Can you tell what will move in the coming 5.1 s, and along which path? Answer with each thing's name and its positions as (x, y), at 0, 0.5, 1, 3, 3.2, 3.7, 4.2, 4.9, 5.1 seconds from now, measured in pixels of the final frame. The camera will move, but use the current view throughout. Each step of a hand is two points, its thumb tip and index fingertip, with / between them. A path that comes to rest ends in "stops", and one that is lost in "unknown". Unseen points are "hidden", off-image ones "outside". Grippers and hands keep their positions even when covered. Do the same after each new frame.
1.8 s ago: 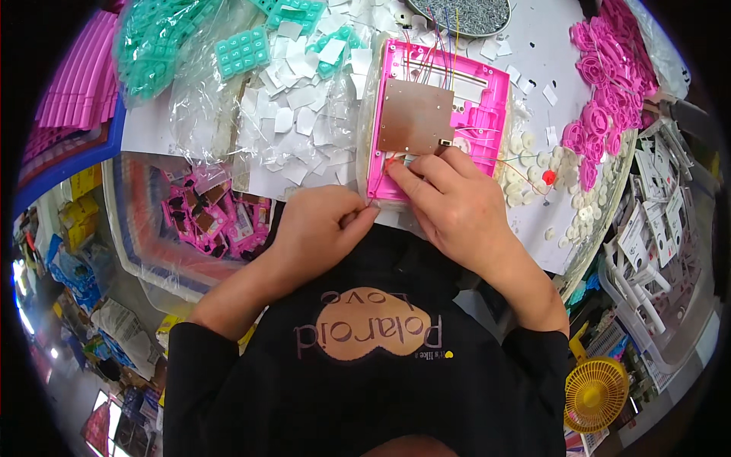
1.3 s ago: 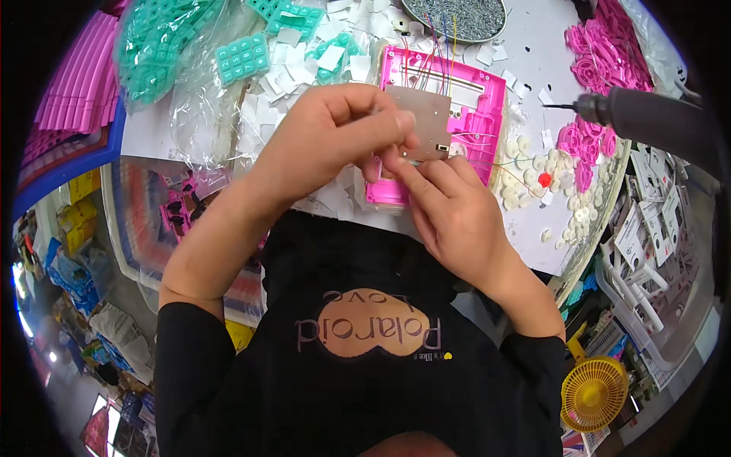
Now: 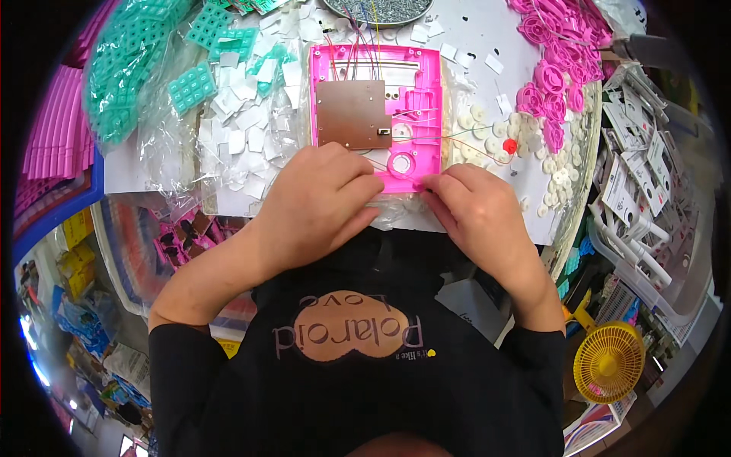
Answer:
left hand: (366, 208)/(380, 185) (340, 200)/(345, 181) (390, 220)/(414, 187) (376, 63)/(376, 56) (377, 65)/(376, 60) (384, 87)/(384, 83) (390, 84)/(383, 78) (390, 93)/(380, 86) (388, 86)/(376, 78)
right hand: (432, 197)/(438, 189) (424, 194)/(426, 184) (423, 194)/(422, 181) (412, 73)/(406, 58) (408, 91)/(408, 87) (406, 129)/(414, 125) (416, 108)/(416, 100) (409, 103)/(413, 94) (406, 103)/(409, 94)

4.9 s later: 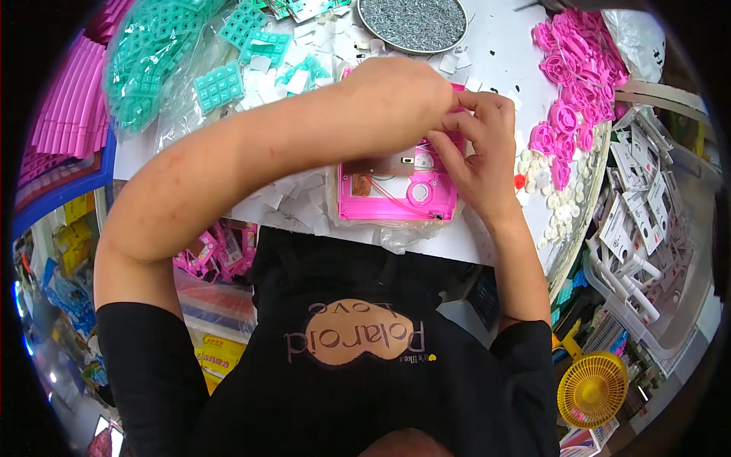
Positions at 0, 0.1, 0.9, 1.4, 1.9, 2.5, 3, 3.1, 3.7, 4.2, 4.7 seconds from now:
left hand: (415, 120)/(406, 112) (414, 113)/(404, 104) (407, 112)/(404, 107) (410, 111)/(407, 105) (403, 106)/(396, 99) (340, 44)/(335, 36) outside outside unknown
right hand: (432, 133)/(438, 125) (429, 132)/(434, 124) (429, 126)/(432, 117) (432, 155)/(427, 133) (427, 152)/(423, 123) (433, 166)/(430, 135) (434, 169)/(431, 138) (436, 172)/(432, 138) (432, 168)/(429, 137) (430, 168)/(429, 135) (414, 109)/(423, 91)

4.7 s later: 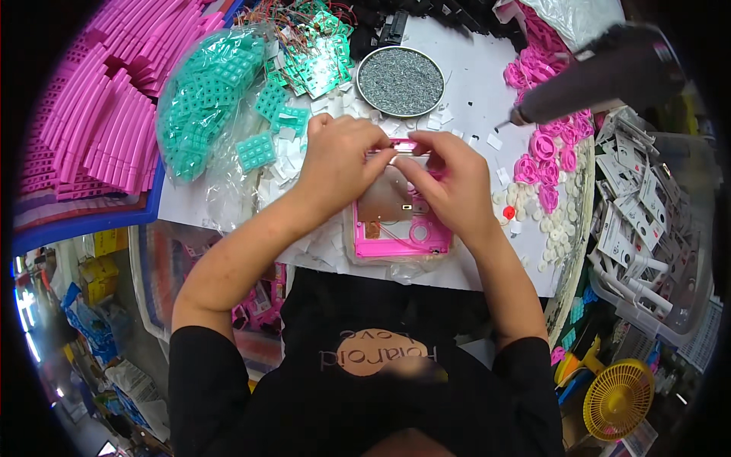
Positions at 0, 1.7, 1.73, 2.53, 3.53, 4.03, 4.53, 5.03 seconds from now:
dark gray electric screwdriver: (600, 80) (600, 80) (600, 80) (600, 80) (600, 80) (600, 80) (600, 80) (579, 101)
left hand: (386, 154)/(378, 146) (362, 172)/(366, 165) (364, 174)/(368, 168) (363, 179)/(368, 170) (373, 204)/(378, 188) (388, 176)/(382, 175) (385, 91)/(380, 88) (411, 106)/(403, 99)
right hand: (405, 165)/(410, 149) (420, 185)/(412, 176) (420, 184)/(412, 173) (422, 172)/(423, 154) (430, 214)/(406, 182) (425, 214)/(410, 180) (492, 188)/(506, 153) (573, 99)/(550, 45)

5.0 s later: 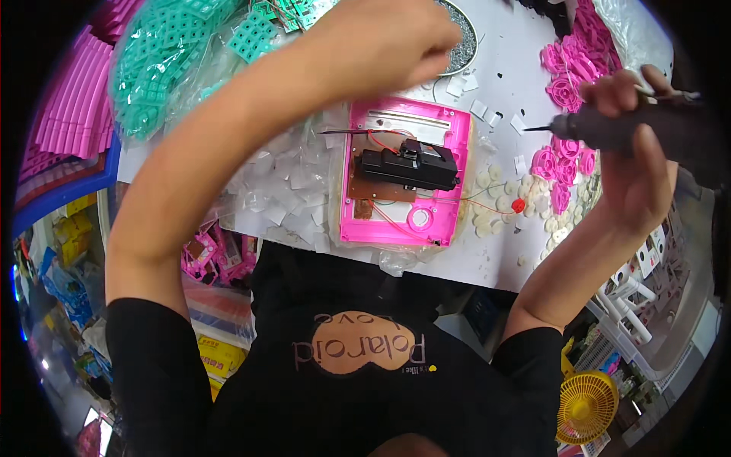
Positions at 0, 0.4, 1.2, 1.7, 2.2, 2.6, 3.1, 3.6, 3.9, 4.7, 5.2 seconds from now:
black plastic motor module: (408, 166) (417, 165) (415, 166) (414, 165) (414, 164) (408, 162) (407, 168) (407, 169) (409, 168) (406, 165) (415, 138)
dark gray electric screwdriver: (645, 129) (625, 239) (617, 234) (608, 235) (582, 225) (576, 217) (593, 215) (612, 234) (596, 230) (585, 233) (632, 47)
left hand: (437, 64)/(428, 52) (406, 185)/(411, 179) (395, 192)/(409, 157) (390, 188)/(400, 151) (386, 185)/(396, 152) (393, 189)/(394, 150) (395, 187)/(397, 145) (401, 175)/(402, 143) (386, 191)/(394, 153) (384, 185)/(391, 157) (392, 180)/(372, 111)
right hand: (649, 131)/(635, 57) (636, 308)/(655, 222) (622, 286)/(634, 207) (608, 282)/(622, 201) (515, 231)/(508, 134) (482, 212)/(489, 131) (521, 234)/(509, 132) (554, 262)/(547, 161) (510, 230)/(508, 136) (418, 219)/(459, 106) (437, 141)/(439, 117)

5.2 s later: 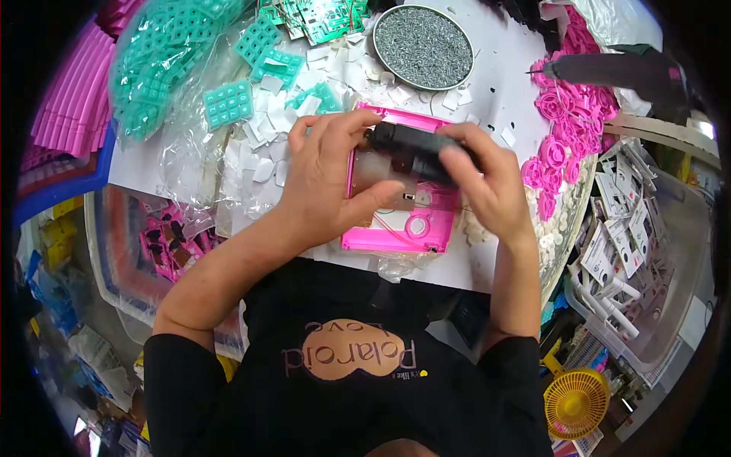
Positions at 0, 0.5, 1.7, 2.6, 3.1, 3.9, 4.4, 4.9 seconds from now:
black plastic motor module: (417, 150) (419, 133) (425, 136) (429, 137) (374, 142) hidden hidden hidden
dark gray electric screwdriver: (623, 71) (623, 71) (630, 118) (593, 128) (628, 118) stops
round pink plastic knob piece: hidden hidden hidden hidden hidden (415, 223) (411, 216) (421, 192)
left hand: (393, 189)/(378, 122) (388, 185)/(400, 127) (439, 107)/(444, 98) (419, 153)/(422, 129) (353, 174)/(365, 125) (380, 252)/(383, 220) (403, 215)/(414, 167) (387, 248)/(404, 211)
right hand: (439, 153)/(439, 130) (443, 162)/(447, 122) (622, 118)/(611, 36) (496, 90)/(516, 92) (593, 79)/(583, 64) (413, 250)/(442, 203) (425, 211)/(434, 201) (429, 198)/(437, 176)

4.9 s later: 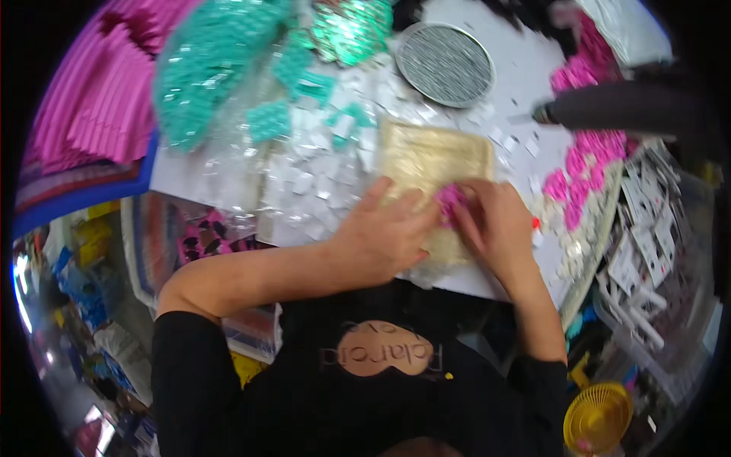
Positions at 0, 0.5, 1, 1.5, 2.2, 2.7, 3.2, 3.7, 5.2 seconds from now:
round pink plastic knob piece: (449, 203) (448, 209) (444, 205) hidden hidden hidden hidden hidden (465, 206)
pink panel with keypad holes: hidden hidden hidden (418, 181) (415, 212) (434, 205) (421, 210) (419, 210) (384, 178)
white printed faceplate: hidden hidden hidden hidden hidden (623, 287) (413, 208) (393, 215) (371, 198)
right hand: (457, 209)/(463, 188) (454, 225)/(465, 194) (456, 225)/(463, 191) (456, 252)/(454, 172) (636, 148)/(645, 155) (660, 268)/(661, 242) (487, 209)/(499, 149) (449, 219)/(452, 172) (408, 270)/(408, 195)

